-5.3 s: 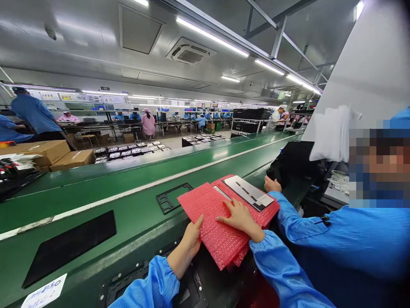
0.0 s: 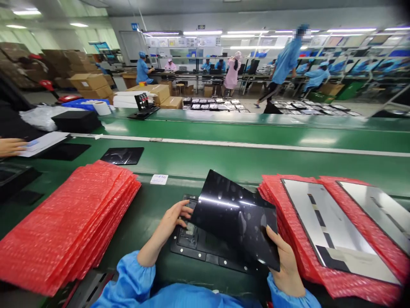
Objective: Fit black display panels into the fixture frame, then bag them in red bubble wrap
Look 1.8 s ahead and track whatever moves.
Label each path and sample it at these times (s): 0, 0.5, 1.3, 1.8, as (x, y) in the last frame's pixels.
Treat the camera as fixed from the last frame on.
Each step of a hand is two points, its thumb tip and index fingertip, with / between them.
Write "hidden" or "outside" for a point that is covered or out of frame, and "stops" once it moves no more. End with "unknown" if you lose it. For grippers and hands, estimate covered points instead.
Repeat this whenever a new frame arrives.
glossy black display panel: (236, 218) (218, 227) stops
left hand: (181, 202)/(191, 201) (189, 215)/(190, 205) (188, 217)/(188, 208) (187, 219)/(188, 209)
right hand: (263, 226)/(258, 217) (240, 228)/(248, 215) (238, 231)/(247, 217) (237, 230)/(245, 219)

